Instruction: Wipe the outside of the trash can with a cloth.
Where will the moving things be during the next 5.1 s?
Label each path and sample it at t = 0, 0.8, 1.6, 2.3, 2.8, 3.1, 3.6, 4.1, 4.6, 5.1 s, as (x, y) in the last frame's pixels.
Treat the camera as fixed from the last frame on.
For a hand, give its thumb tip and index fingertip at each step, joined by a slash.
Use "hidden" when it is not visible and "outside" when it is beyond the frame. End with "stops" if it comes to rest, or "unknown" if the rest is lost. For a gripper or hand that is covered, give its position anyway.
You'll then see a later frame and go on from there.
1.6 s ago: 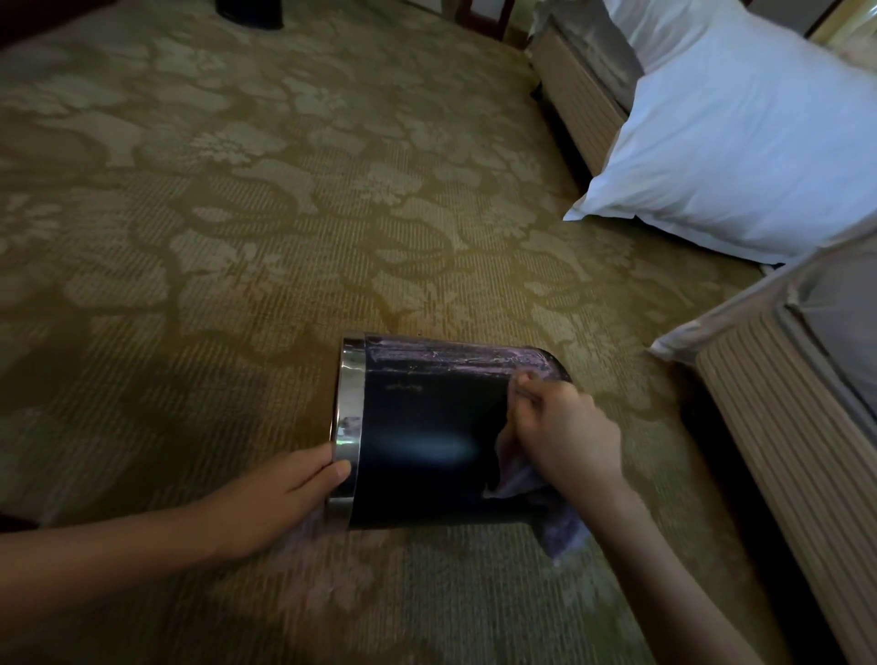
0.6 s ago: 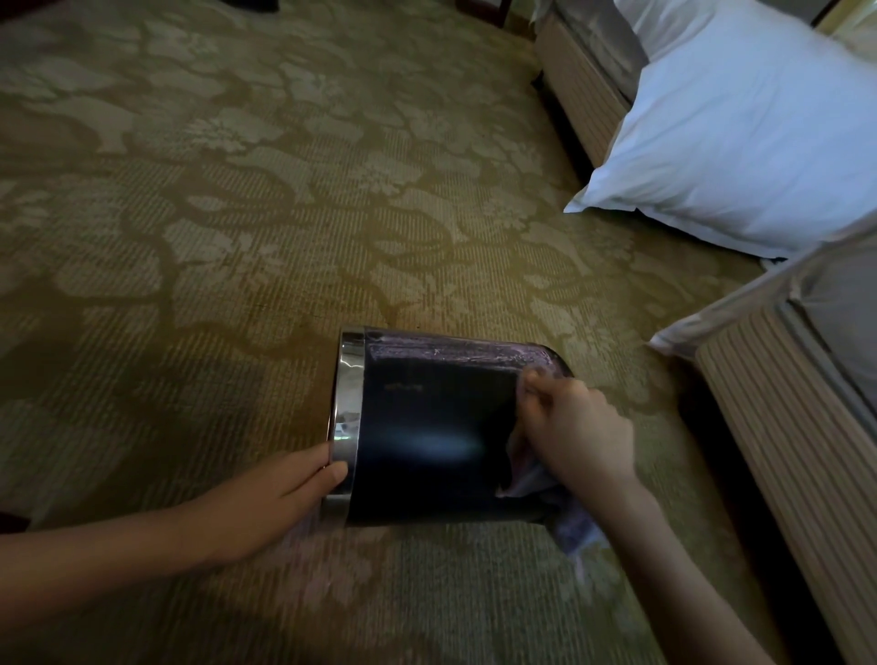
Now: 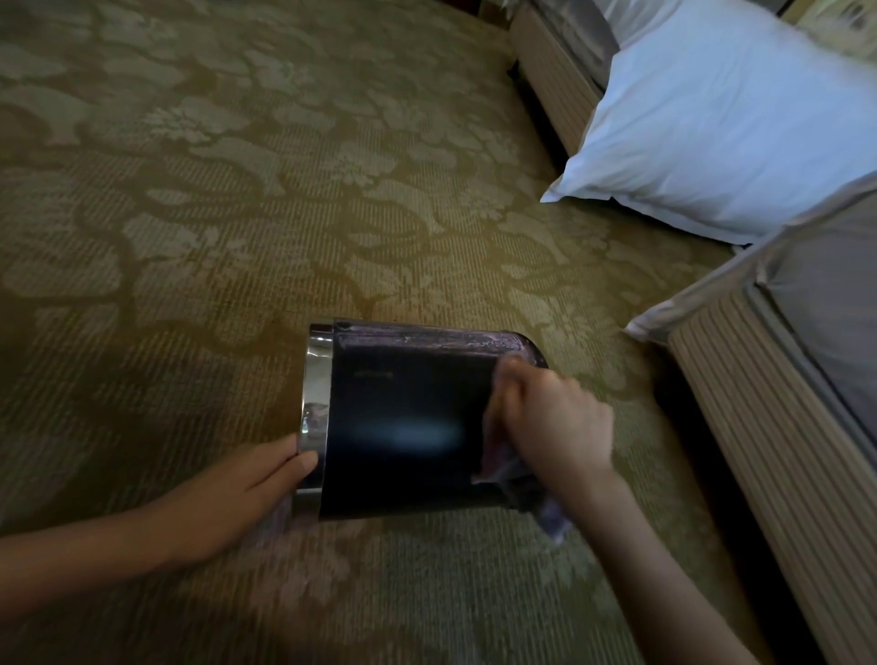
black trash can with chrome rim: (422, 421) (426, 421) (423, 432) (424, 427) (412, 430) (417, 428) (415, 441) (417, 448) (408, 379) (409, 381)
purple cloth: (514, 470) (531, 499) (392, 481) (351, 480) (533, 478) (374, 477) (561, 471) (556, 474) (513, 443) (329, 452)
left hand: (321, 451)/(345, 474) (342, 396)/(355, 405) (351, 400)/(352, 429) (316, 424)/(321, 433) (337, 436)/(334, 443) (338, 439)/(341, 441) (336, 461)/(330, 469) (336, 414)/(348, 409) (330, 390)/(343, 367) (318, 403)/(329, 395)
right hand: (510, 367)/(509, 372) (538, 452)/(537, 421) (379, 375)/(376, 370) (333, 372)/(334, 361) (523, 375)/(518, 373) (348, 366)/(349, 367) (528, 368)/(524, 366) (529, 374)/(514, 367) (517, 357)/(512, 345) (338, 381)/(337, 344)

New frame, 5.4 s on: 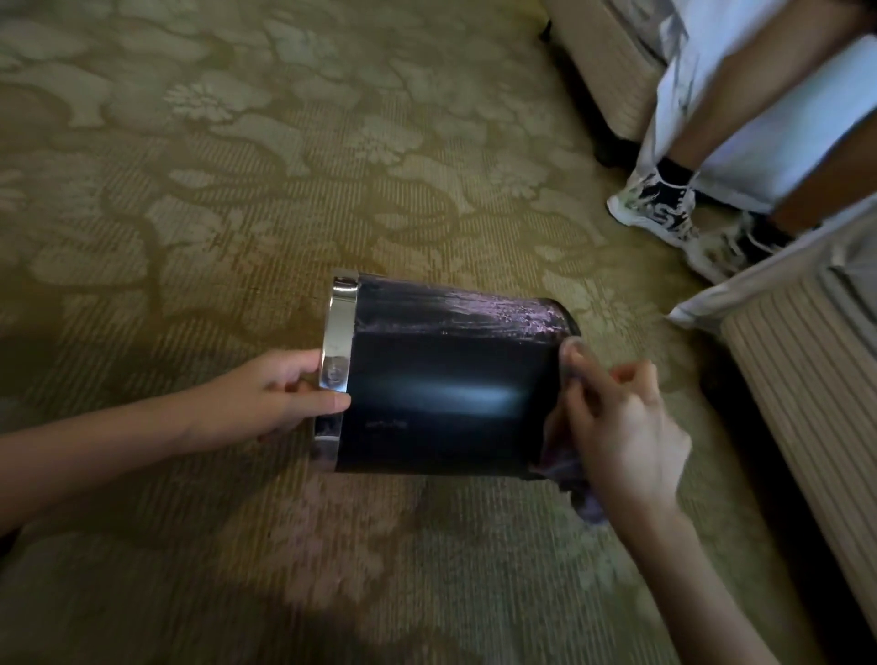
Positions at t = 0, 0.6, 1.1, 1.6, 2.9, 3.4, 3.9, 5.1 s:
black trash can with chrome rim: (447, 380) (448, 377) (449, 370) (445, 375) (443, 375) (441, 384) (447, 397) (443, 402)
purple cloth: (563, 457) (547, 503) (541, 444) (562, 440) (481, 433) (568, 443) (394, 462) (576, 469)
left hand: (352, 403)/(378, 375) (354, 396)/(376, 375) (362, 375)/(379, 359) (356, 382)/(373, 372) (360, 414)/(365, 381) (365, 352)/(366, 344) (369, 408)/(375, 381) (364, 402)/(374, 384)
right hand: (566, 381)/(570, 351) (562, 438)/(562, 410) (523, 336)/(521, 326) (562, 338)/(561, 325) (478, 326)/(476, 316) (557, 346)/(551, 329) (400, 368)/(394, 336) (570, 352)/(564, 355)

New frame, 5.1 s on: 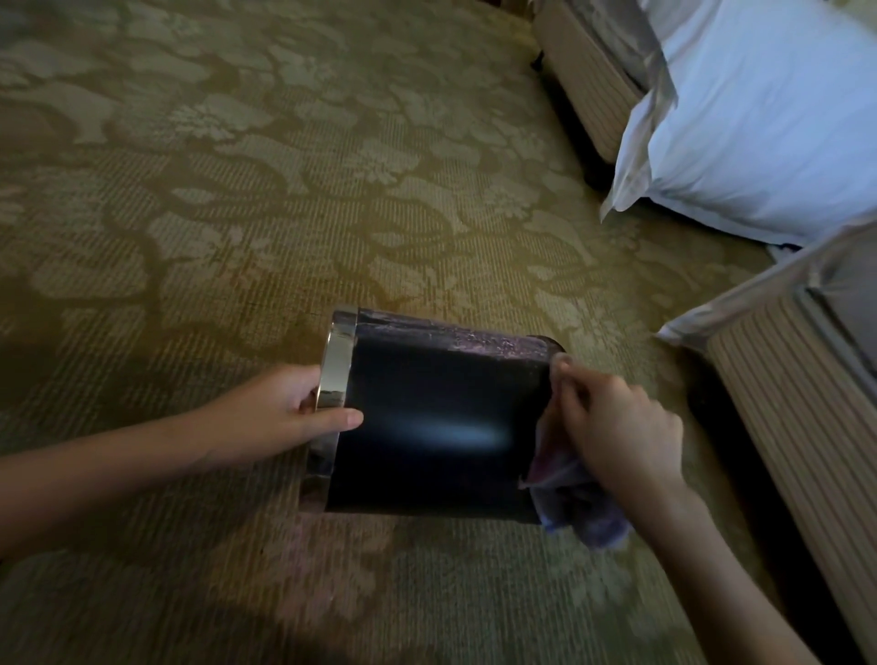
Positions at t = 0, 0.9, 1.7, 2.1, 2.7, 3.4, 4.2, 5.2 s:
black trash can with chrome rim: (438, 417) (445, 420) (441, 421) (439, 424) (443, 423) (444, 427) (443, 431) (436, 463)
purple cloth: (567, 483) (569, 499) (565, 526) (572, 489) (476, 473) (431, 473) (478, 466) (580, 521)
left hand: (362, 416)/(372, 398) (361, 425)/(380, 400) (368, 421)/(375, 407) (366, 426)/(368, 419) (363, 416)/(375, 406) (356, 437)/(361, 425) (357, 449)/(361, 434) (355, 433)/(359, 436)
right hand: (561, 369)/(556, 372) (571, 396)/(561, 378) (559, 428)/(551, 405) (555, 365)/(548, 358) (455, 361)/(449, 357) (424, 349)/(417, 350) (462, 345)/(475, 346) (559, 395)/(550, 383)

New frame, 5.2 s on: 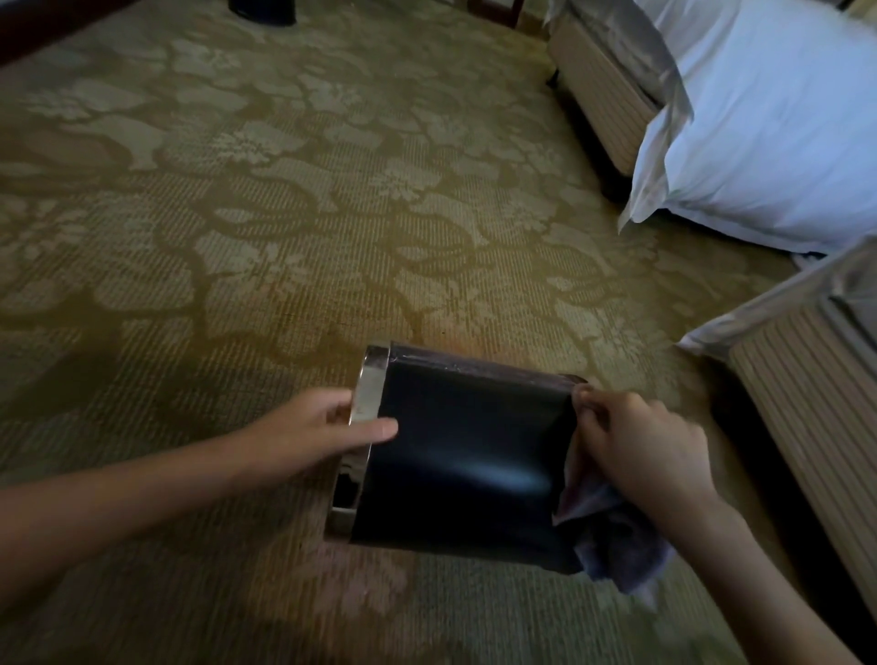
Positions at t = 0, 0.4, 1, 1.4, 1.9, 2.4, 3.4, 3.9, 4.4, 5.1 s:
black trash can with chrome rim: (469, 459) (476, 474) (470, 474) (474, 481) (471, 487) (491, 409) (474, 406) stops
purple cloth: (606, 518) (438, 519) (600, 542) (524, 522) (632, 531) (620, 464) (567, 467) (515, 464) (403, 489) (430, 475)
left hand: (395, 430)/(397, 433) (399, 449)/(398, 441) (395, 448)/(405, 437) (391, 462)/(402, 453) (387, 466)/(396, 428) (410, 451)/(396, 428) (410, 456)/(406, 436) (409, 453)/(400, 437) (401, 459)/(391, 442) (405, 469)/(404, 427)
right hand: (583, 398)/(573, 387) (404, 396)/(409, 399) (541, 401)/(545, 407) (485, 394)/(492, 393) (613, 431)/(603, 435) (613, 390)/(602, 374) (570, 392)/(570, 373) (520, 370)/(519, 357) (391, 385)/(389, 370) (417, 374)/(415, 367)

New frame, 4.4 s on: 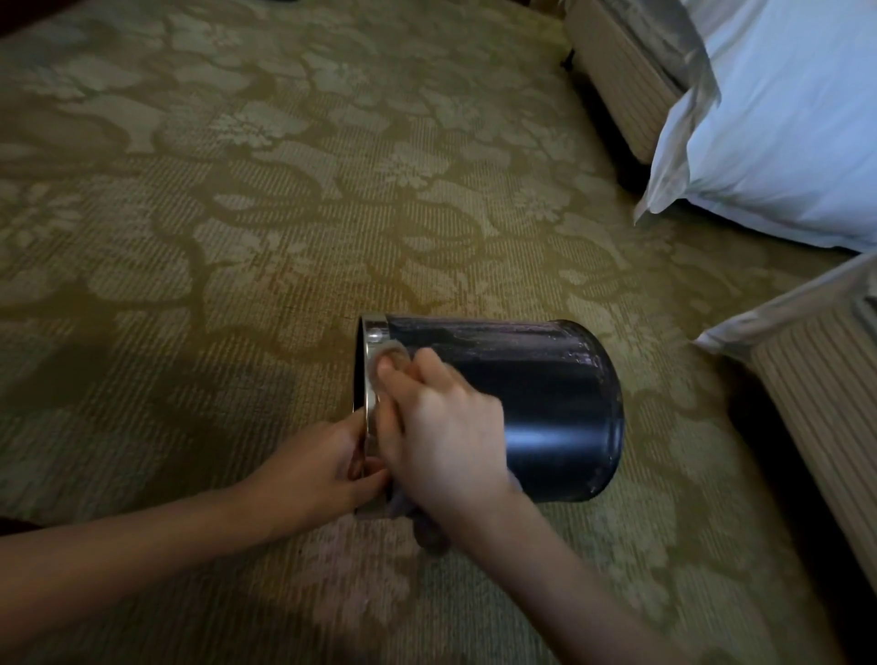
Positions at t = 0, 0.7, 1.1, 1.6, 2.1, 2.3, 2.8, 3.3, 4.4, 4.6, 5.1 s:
black trash can with chrome rim: (489, 413) (485, 413) (482, 417) (490, 421) (481, 430) (482, 434) (485, 446) (500, 460) (492, 465) stops
purple cloth: (408, 505) (437, 489) (620, 465) (431, 491) (605, 480) (577, 484) (609, 491) (435, 516) (639, 496) (610, 498) (613, 493)
left hand: (406, 471)/(396, 454) (411, 483)/(410, 434) (408, 495)/(406, 453) (411, 498)/(412, 455) (398, 436)/(402, 421) (408, 411)/(415, 397) (400, 443)/(417, 415) (413, 471)/(422, 452) (401, 485)/(418, 468) (400, 483)/(420, 468) (402, 484)/(415, 480)
right hand: (396, 391)/(395, 375) (424, 378)/(422, 370) (606, 356)/(603, 353) (410, 375)/(409, 373) (590, 368)/(581, 356) (553, 371)/(545, 359) (577, 367)/(578, 363) (390, 392)/(393, 396) (584, 370)/(582, 376) (557, 371)/(554, 377) (572, 366)/(577, 372)

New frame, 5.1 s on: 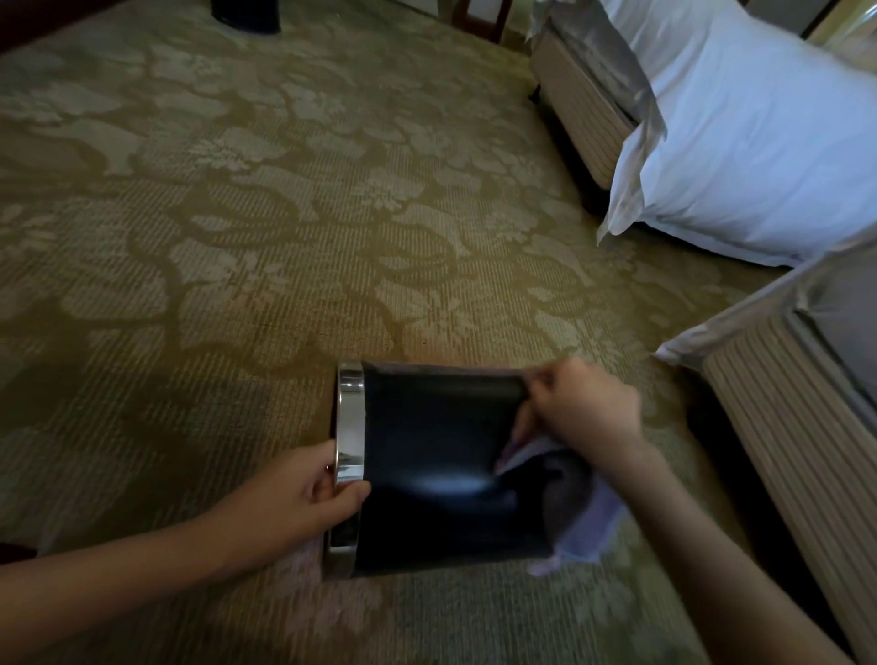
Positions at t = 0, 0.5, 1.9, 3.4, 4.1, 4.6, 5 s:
black trash can with chrome rim: (452, 468) (464, 471) (450, 479) (467, 487) (444, 399) stops
purple cloth: (569, 491) (426, 502) (593, 508) (586, 499) (340, 468) (501, 468) (445, 459)
left hand: (370, 486)/(382, 482) (367, 492)/(368, 485) (366, 445)/(381, 439) (372, 490)/(389, 469) (351, 451)/(351, 437) (350, 462)/(326, 467) (351, 454)/(337, 457)
right hand: (530, 374)/(536, 380) (379, 377)/(381, 385) (550, 396)/(543, 394) (595, 405)/(576, 425) (355, 388)/(352, 373) (500, 366)/(499, 358) (441, 360)/(436, 351)

